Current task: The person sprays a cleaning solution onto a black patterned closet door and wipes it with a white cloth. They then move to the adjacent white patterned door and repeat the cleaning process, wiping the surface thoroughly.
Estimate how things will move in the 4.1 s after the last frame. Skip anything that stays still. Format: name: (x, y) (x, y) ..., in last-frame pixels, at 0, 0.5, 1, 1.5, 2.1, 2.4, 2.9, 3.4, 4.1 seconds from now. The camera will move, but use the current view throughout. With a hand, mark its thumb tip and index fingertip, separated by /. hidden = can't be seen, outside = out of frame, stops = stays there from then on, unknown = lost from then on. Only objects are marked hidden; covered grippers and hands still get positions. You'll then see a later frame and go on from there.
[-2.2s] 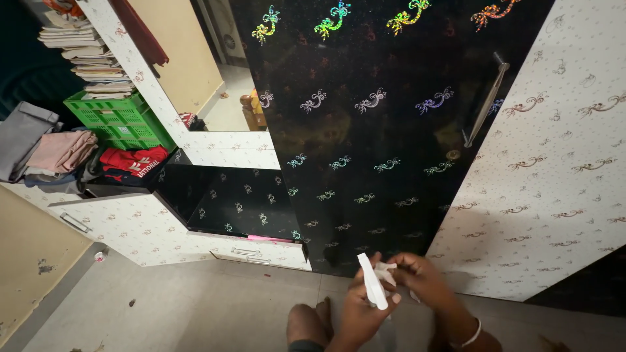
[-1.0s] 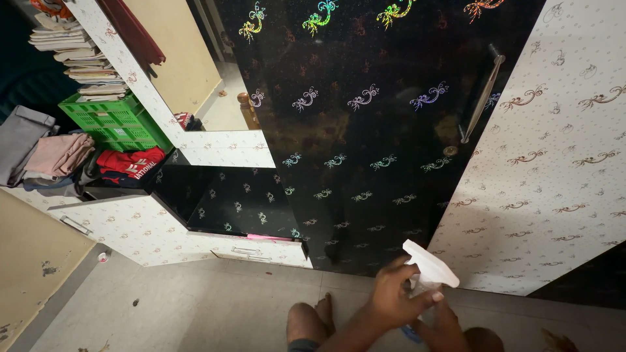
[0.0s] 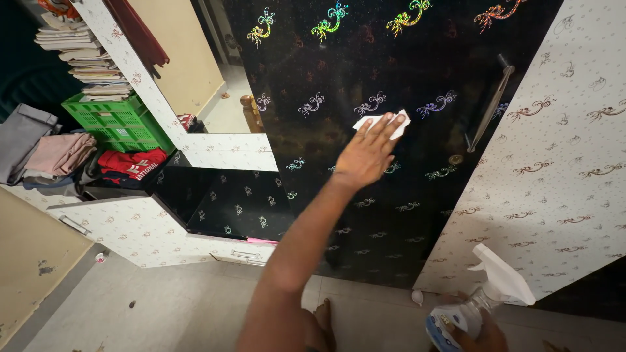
clear spray bottle with white nozzle: (474, 307) (469, 308) (473, 311) (473, 315) (491, 322) (502, 327) (497, 330) (489, 326) (476, 319)
white cloth: (382, 124) (286, 121) (280, 151) (296, 167) (407, 166) (451, 176) (404, 189) (336, 179) (316, 190)
left hand: (394, 157)/(399, 130) (323, 138)/(291, 116) (319, 161)/(284, 146) (335, 167)/(298, 163) (451, 197)/(425, 166) (467, 221)/(464, 186) (386, 209)/(403, 196) (335, 206)/(342, 183) (363, 195)/(327, 183)
right hand: (450, 320)/(464, 297) (450, 323)/(462, 304) (456, 327)/(478, 307) (455, 328)/(468, 304) (470, 332)/(483, 309) (477, 332)/(491, 308) (478, 336)/(490, 311) (470, 335)/(480, 310) (460, 334)/(464, 312)

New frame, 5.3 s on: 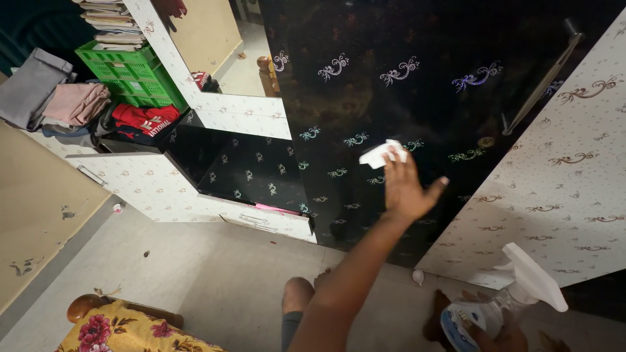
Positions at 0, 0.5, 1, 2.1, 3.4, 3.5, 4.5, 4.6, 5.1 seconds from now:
clear spray bottle with white nozzle: (492, 309) (508, 311) (504, 308) (389, 221) (376, 241) (377, 237) (371, 238) (371, 238) (390, 244)
white cloth: (382, 154) (445, 176) (370, 171) (398, 197) (489, 60) (473, 76) (441, 112) (430, 132) (553, 151)
left hand: (445, 181)/(404, 151) (434, 213)/(447, 189) (363, 199)/(370, 179) (400, 209)/(399, 205) (384, 245)/(384, 227) (387, 238)/(388, 224) (381, 237)/(380, 220) (381, 237)/(380, 220) (401, 241)/(399, 222)
right hand: (473, 324)/(484, 298) (484, 322)/(495, 300) (480, 312)/(491, 290) (399, 229)/(404, 210) (498, 66)/(497, 62) (477, 83)/(482, 82) (448, 125)/(450, 118) (439, 142)/(439, 137) (554, 159)/(561, 157)

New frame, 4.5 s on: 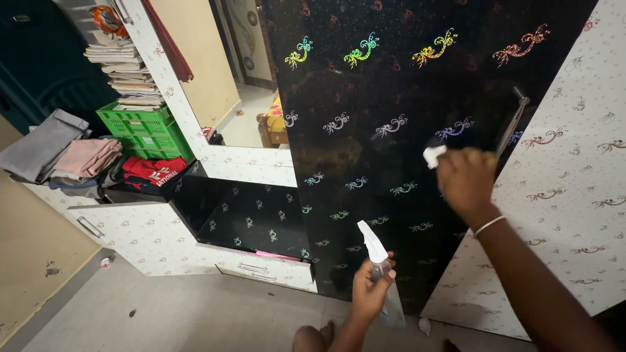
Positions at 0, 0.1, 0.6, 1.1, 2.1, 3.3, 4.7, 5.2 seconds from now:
clear spray bottle with white nozzle: (383, 275) (383, 275) (403, 279) (437, 309) (533, 251) outside outside outside
white cloth: (434, 155) (427, 173) (535, 185) outside outside outside outside outside
left hand: (393, 273)/(389, 256) (393, 273)/(390, 257) (413, 275)/(409, 257) (456, 314)/(448, 290) (598, 281)/(596, 255) outside outside outside
right hand: (442, 166)/(442, 160) (435, 181)/(435, 177) (537, 192)/(542, 189) outside outside outside outside outside

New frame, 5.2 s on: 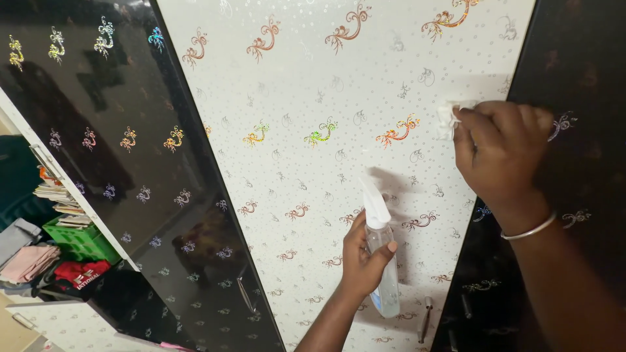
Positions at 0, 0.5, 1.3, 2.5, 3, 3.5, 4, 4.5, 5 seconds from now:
clear spray bottle with white nozzle: (381, 252) (385, 258) (386, 266) (388, 269) (386, 270) (387, 271) (370, 278) (349, 275) (345, 273)
white cloth: (453, 118) (396, 124) (504, 143) (446, 177) (454, 172) (470, 149) (428, 81) (385, 150) (394, 166)
left hand: (395, 245)/(390, 217) (398, 255)/(398, 226) (402, 261)/(402, 233) (404, 265)/(403, 238) (403, 267)/(402, 242) (402, 268)/(402, 240) (386, 275)/(388, 253) (360, 271)/(368, 255) (357, 270)/(369, 248)
right hand: (461, 120)/(460, 117) (406, 125)/(408, 128) (525, 147)/(533, 165) (452, 180)/(456, 179) (459, 173)/(462, 170) (471, 154)/(475, 148) (439, 95)/(436, 91) (386, 159)/(386, 156) (397, 174)/(397, 169)

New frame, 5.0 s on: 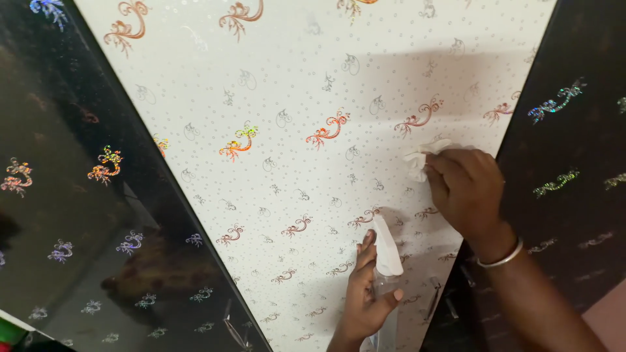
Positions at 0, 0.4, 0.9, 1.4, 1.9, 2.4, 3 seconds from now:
clear spray bottle with white nozzle: (385, 294) (392, 290) (442, 298) (451, 290) (440, 288) (439, 290) (425, 287)
white cloth: (424, 159) (442, 151) (482, 217) (464, 250) (456, 271) (470, 287) (462, 262)
left hand: (403, 289)/(400, 256) (410, 282)/(402, 254) (451, 298)/(443, 256) (457, 286)/(445, 256) (452, 288)/(442, 264) (456, 293)/(444, 268) (432, 285)/(423, 261)
right hand: (426, 168)/(430, 162) (447, 153)/(451, 158) (493, 216)/(487, 201) (468, 242)/(459, 231) (477, 252)/(444, 228) (467, 279)/(463, 278) (476, 256)/(459, 231)

